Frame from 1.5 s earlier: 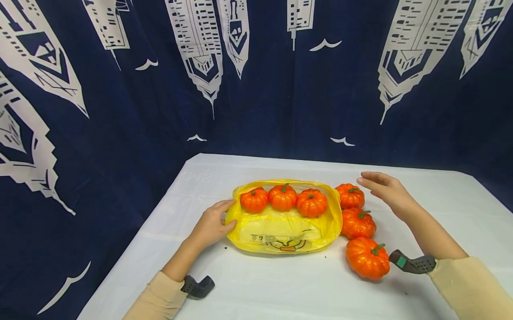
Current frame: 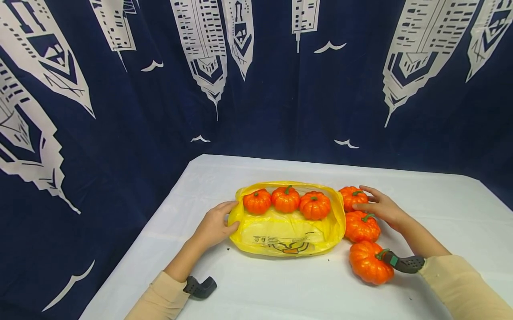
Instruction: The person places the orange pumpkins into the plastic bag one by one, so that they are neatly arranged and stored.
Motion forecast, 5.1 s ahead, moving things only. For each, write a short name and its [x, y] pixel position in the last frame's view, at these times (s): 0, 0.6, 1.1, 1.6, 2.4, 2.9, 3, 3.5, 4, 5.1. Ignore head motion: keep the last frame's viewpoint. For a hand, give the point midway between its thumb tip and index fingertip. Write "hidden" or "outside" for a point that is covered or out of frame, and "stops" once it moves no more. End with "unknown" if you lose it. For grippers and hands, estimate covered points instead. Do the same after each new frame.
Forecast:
orange pumpkin: [353, 198] [352, 198] [353, 194] [355, 187] [344, 190] [325, 195] [320, 197] [301, 206] [281, 215] [259, 223]
right hand: [362, 195] [363, 196] [365, 190] [370, 185] [360, 186] [340, 192] [336, 193] [315, 201] [295, 210] [270, 219]

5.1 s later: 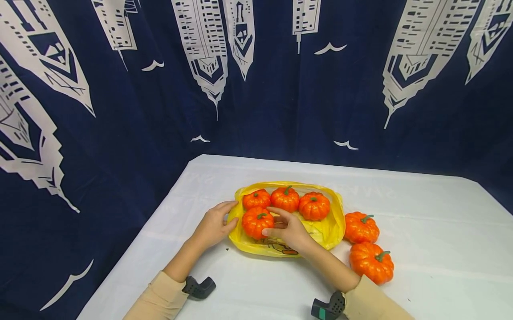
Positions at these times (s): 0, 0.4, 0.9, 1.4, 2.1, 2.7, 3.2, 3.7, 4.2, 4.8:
right hand: [270, 219] [267, 221] [265, 224] [267, 225] [273, 218] [300, 215] [342, 204] [377, 201] [381, 206] [369, 218]

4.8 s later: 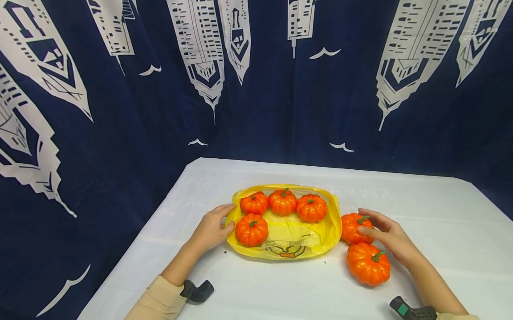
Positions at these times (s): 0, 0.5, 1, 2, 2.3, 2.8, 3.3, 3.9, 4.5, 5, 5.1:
orange pumpkin: [356, 228] [357, 229] [357, 228] [359, 223] [356, 221] [345, 217] [336, 212] [303, 218] [289, 224] [286, 229] [286, 229]
right hand: [365, 218] [363, 219] [363, 219] [368, 212] [366, 211] [353, 207] [343, 202] [308, 210] [295, 213] [291, 219] [291, 219]

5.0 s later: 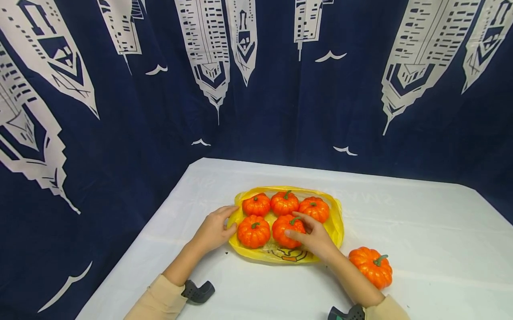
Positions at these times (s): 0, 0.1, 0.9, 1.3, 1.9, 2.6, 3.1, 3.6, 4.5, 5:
right hand: [294, 221] [294, 221] [292, 222] [297, 217] [310, 207] [354, 206] [372, 222] [376, 238] [375, 253] [375, 252]

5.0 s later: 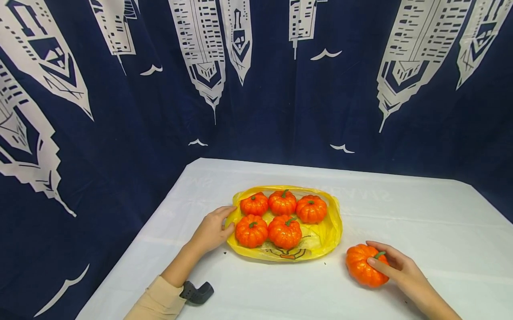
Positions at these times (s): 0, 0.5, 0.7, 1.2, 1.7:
orange pumpkin: [367, 265] [365, 258] [358, 249] [328, 228] [319, 229]
right hand: [372, 249] [370, 242] [363, 232] [334, 215] [323, 216]

